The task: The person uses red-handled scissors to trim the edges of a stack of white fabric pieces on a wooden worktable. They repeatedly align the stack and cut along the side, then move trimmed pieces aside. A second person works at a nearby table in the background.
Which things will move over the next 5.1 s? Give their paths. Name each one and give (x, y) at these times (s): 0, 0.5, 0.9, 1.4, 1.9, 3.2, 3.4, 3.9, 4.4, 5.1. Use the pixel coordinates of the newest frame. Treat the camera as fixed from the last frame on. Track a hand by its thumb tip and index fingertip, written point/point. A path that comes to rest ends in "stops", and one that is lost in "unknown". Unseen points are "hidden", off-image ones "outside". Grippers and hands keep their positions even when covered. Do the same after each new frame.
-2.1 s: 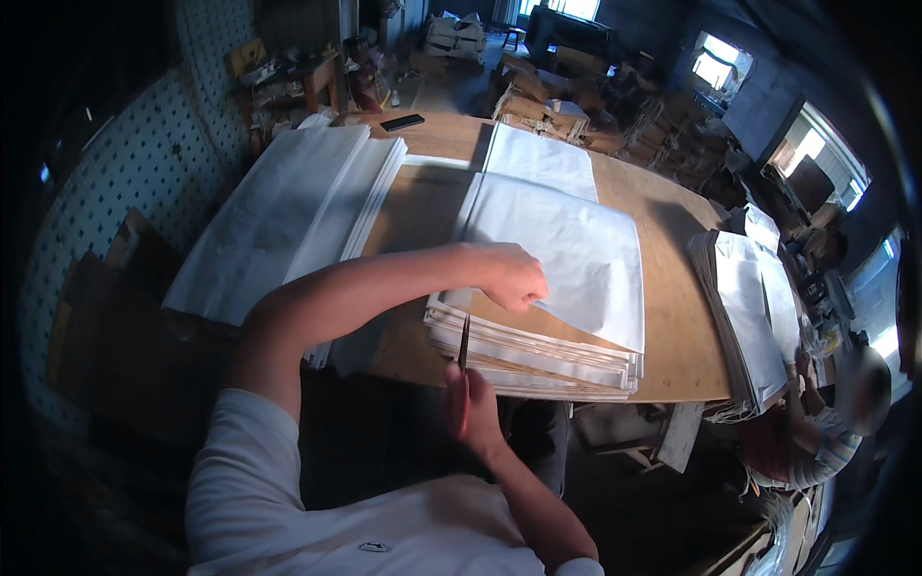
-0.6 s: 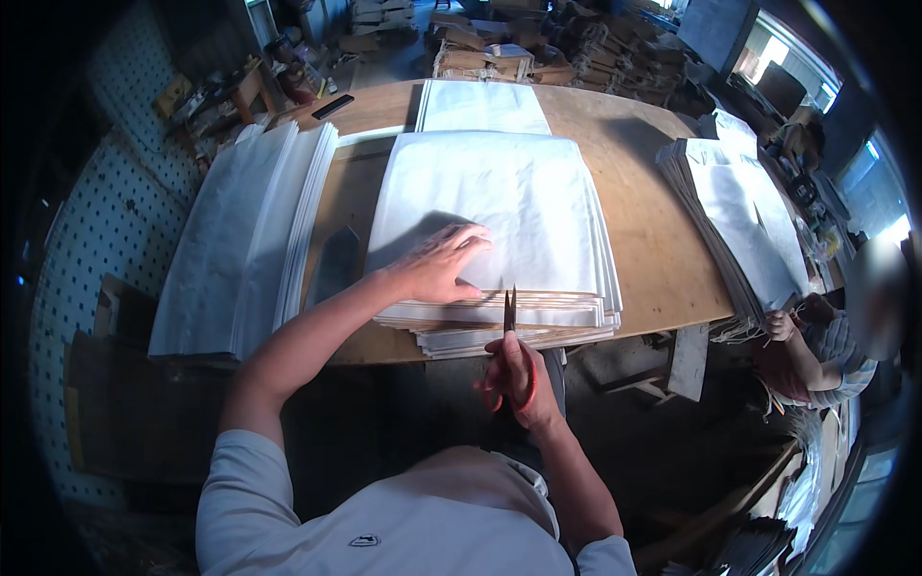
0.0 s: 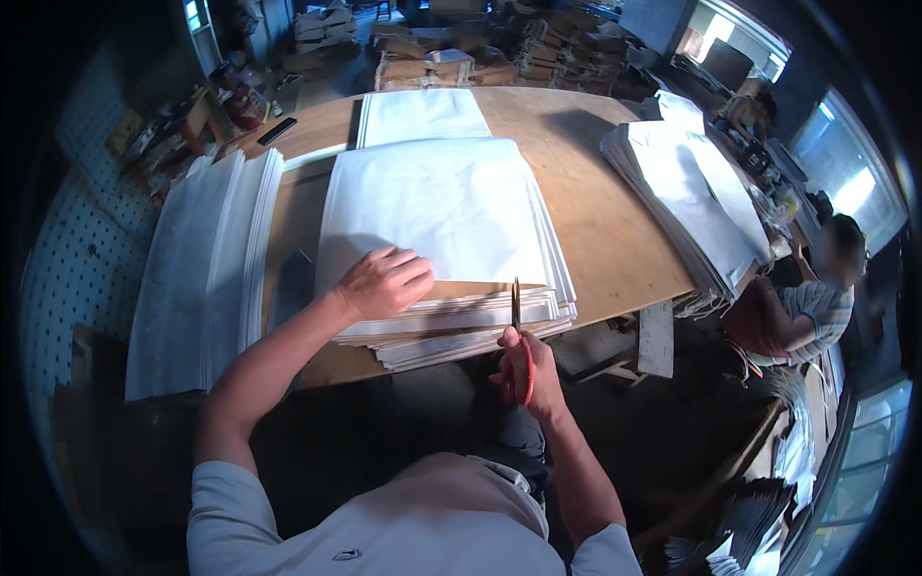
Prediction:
red-handled scissors: (519, 343) (522, 329) (521, 328) (421, 394) (365, 347) (467, 389) (480, 379) (495, 359) (502, 340) (531, 330)
white fabric sheet: (429, 207) (432, 209) (433, 209) (437, 209) (441, 204) (433, 79) (424, 78) (420, 117) stops
left hand: (418, 280)/(421, 277) (417, 285)/(421, 281) (418, 285)/(422, 282) (432, 276)/(422, 271) (434, 279)/(428, 271) (438, 263)/(446, 224) (426, 310)/(435, 260) (426, 309)/(433, 260) (431, 290)/(432, 276) (422, 287)/(421, 285)
right hand: (509, 327)/(501, 352) (512, 313)/(507, 343) (507, 313)/(508, 343) (400, 388)/(412, 403) (340, 331)/(360, 350) (458, 380)/(445, 392) (476, 369)/(461, 384) (493, 342)/(476, 368) (503, 324)/(483, 345) (520, 315)/(516, 345)

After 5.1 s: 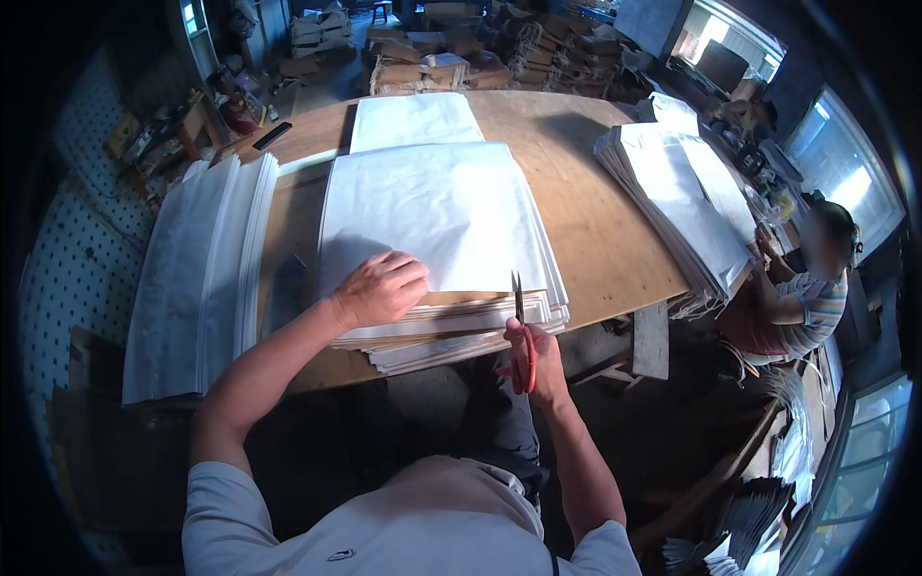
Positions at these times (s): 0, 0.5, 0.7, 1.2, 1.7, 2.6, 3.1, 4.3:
red-handled scissors: (523, 333) (501, 384) (414, 388) (365, 354) (363, 351) (462, 374) (477, 377) (520, 343)
white fabric sheet: (429, 215) (428, 216) (432, 214) (434, 212) (439, 211) (416, 84) (411, 122) (411, 122)
left hand: (414, 291)/(413, 289) (422, 294)/(415, 284) (422, 293)/(413, 276) (421, 294)/(417, 281) (421, 293)/(416, 283) (416, 300)/(425, 260) (417, 308)/(422, 268) (417, 292)/(416, 290)
right hand: (511, 317)/(508, 348) (482, 374)/(483, 393) (396, 384)/(407, 400) (341, 339)/(358, 360) (340, 337)/(352, 361) (463, 361)/(441, 380) (478, 364)/(456, 379) (513, 326)/(501, 351)

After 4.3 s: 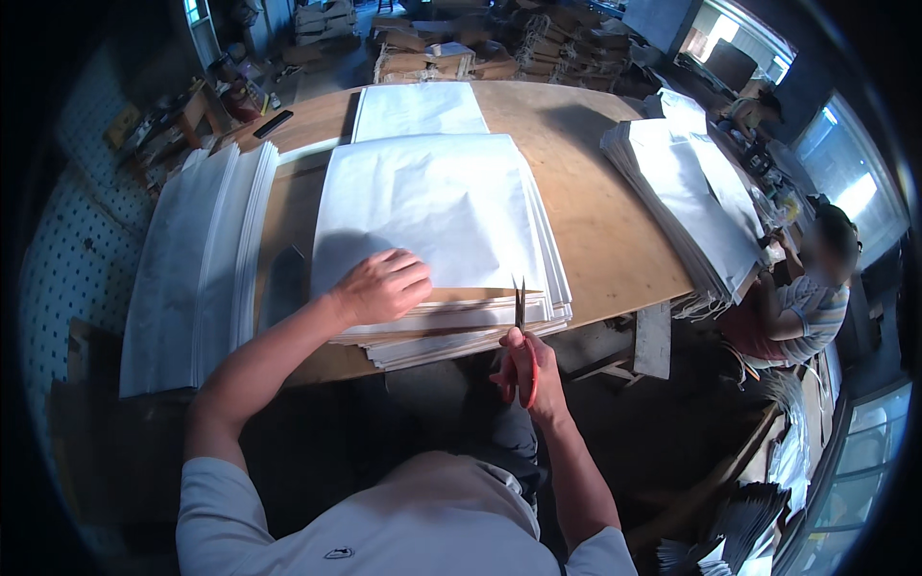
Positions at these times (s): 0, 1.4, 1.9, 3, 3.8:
red-handled scissors: (521, 343) (375, 363) (357, 348) (445, 379) (434, 362)
white fabric sheet: (426, 209) (429, 211) (435, 207) (424, 77) (416, 112)
left hand: (416, 288)/(416, 286) (429, 282)/(420, 275) (435, 290)/(429, 281) (433, 248)/(442, 219) (406, 304)/(419, 269)
right hand: (515, 326)/(501, 349) (352, 357)/(371, 377) (333, 330)/(352, 356) (445, 368)/(425, 384) (433, 349)/(415, 374)

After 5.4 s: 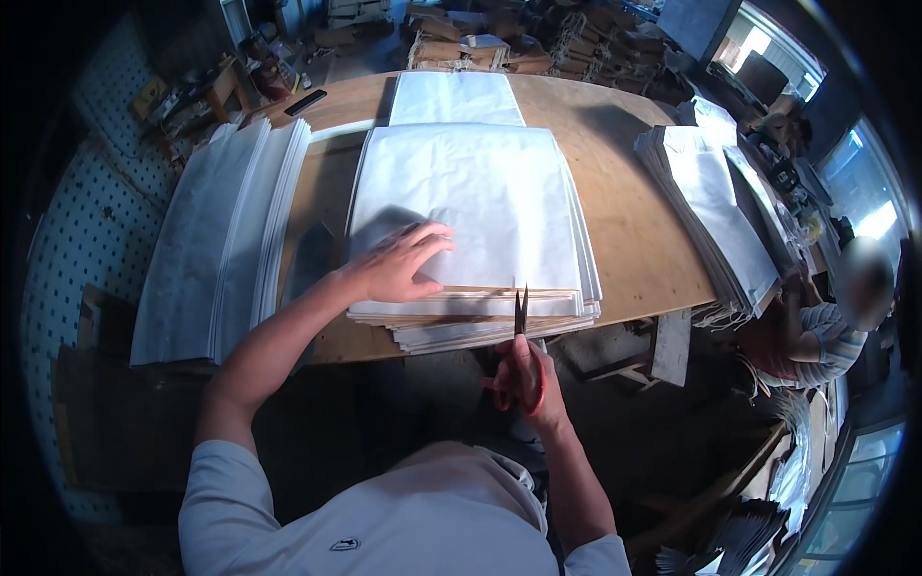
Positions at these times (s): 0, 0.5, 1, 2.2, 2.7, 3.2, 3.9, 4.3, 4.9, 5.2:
red-handled scissors: (520, 350) (544, 350) (554, 325) (390, 336) (385, 330) (383, 328) (457, 387) (486, 366) (534, 217) (524, 214)
white fabric sheet: (462, 203) (467, 195) (468, 197) (464, 197) (466, 195) (466, 196) (462, 70) (461, 66) (467, 101) (467, 101)
left hand: (436, 284)/(451, 247) (428, 269)/(427, 270) (428, 276)/(428, 278) (448, 267)/(441, 266) (452, 272)/(444, 271) (450, 272)/(444, 272) outside (459, 210)/(461, 179) (450, 217)/(455, 185) (446, 211)/(451, 182)
right hand: (524, 335)/(497, 356) (543, 335)/(524, 356) (547, 310)/(538, 342) (369, 320)/(384, 351) (365, 312)/(377, 338) (361, 311)/(373, 336) (441, 385)/(439, 397) (476, 371)/(465, 371) (552, 201)/(528, 199) (537, 196)/(511, 200)

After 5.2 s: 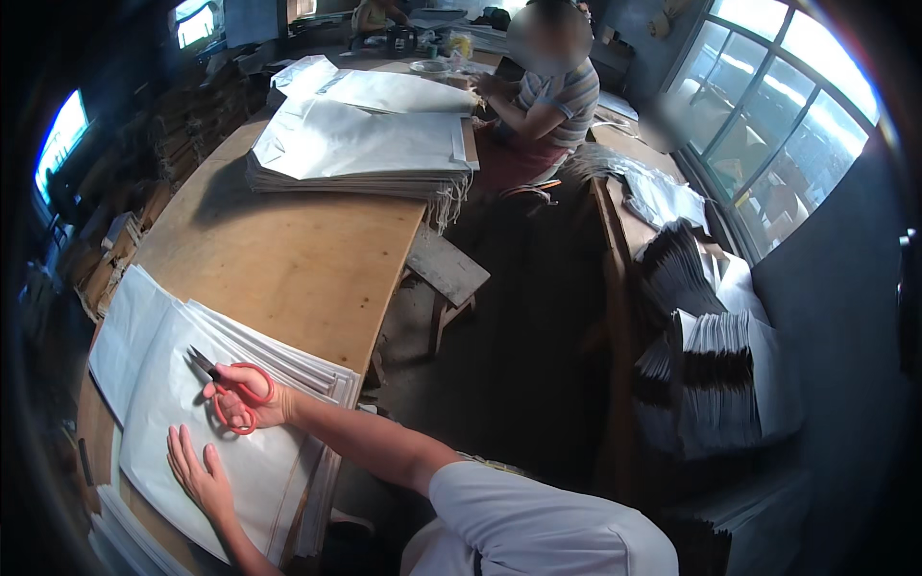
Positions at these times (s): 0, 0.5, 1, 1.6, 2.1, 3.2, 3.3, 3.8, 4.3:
red-handled scissors: (228, 386) (226, 388) (230, 383) (339, 388) (583, 326) (391, 496) (395, 494) (364, 495) (320, 477)
right hand: (218, 360)/(210, 393) (217, 362)/(209, 395) (223, 358)/(212, 390) (332, 364)/(313, 391) (581, 305)/(579, 316) (381, 510)/(380, 507) (385, 511)/(381, 504) (365, 517)/(357, 513) (316, 496)/(305, 496)

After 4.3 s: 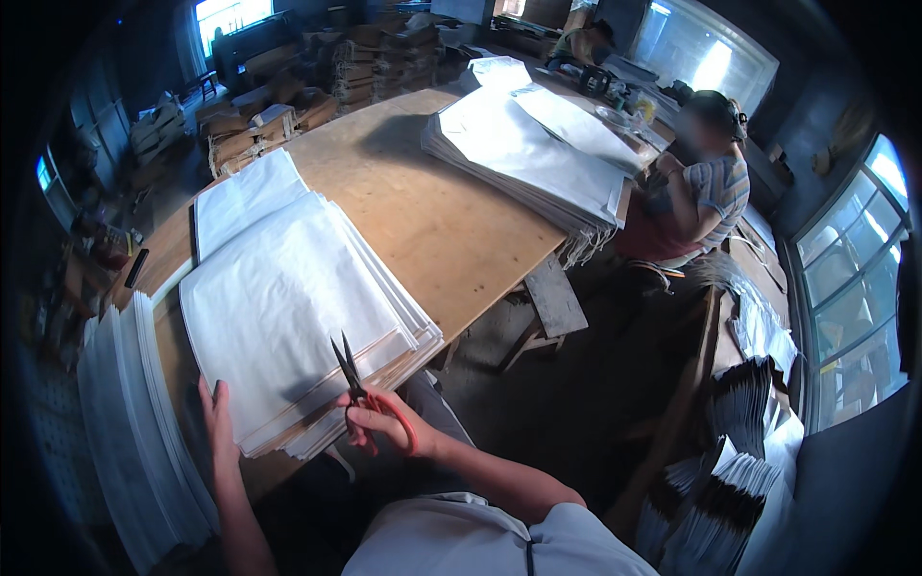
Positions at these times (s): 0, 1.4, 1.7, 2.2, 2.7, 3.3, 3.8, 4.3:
red-handled scissors: (363, 397) (405, 436) (406, 435) (408, 411) (406, 410) (408, 438) stops
white fabric sheet: (288, 310) (288, 310) (279, 300) (272, 301) (285, 301) stops
left hand: (220, 383)/(207, 368) (337, 362)/(321, 315) (337, 359)/(327, 322) (302, 366)/(302, 347) (299, 378)/(308, 349) (288, 379)/(297, 348) (301, 379)/(305, 351) (303, 379)/(307, 350)
right hand: (350, 409)/(338, 406) (394, 447)/(385, 438) (395, 446)/(385, 437) (394, 421)/(393, 418) (388, 421)/(391, 418) (391, 449)/(390, 442) (389, 463)/(386, 454) (386, 458)/(384, 449)

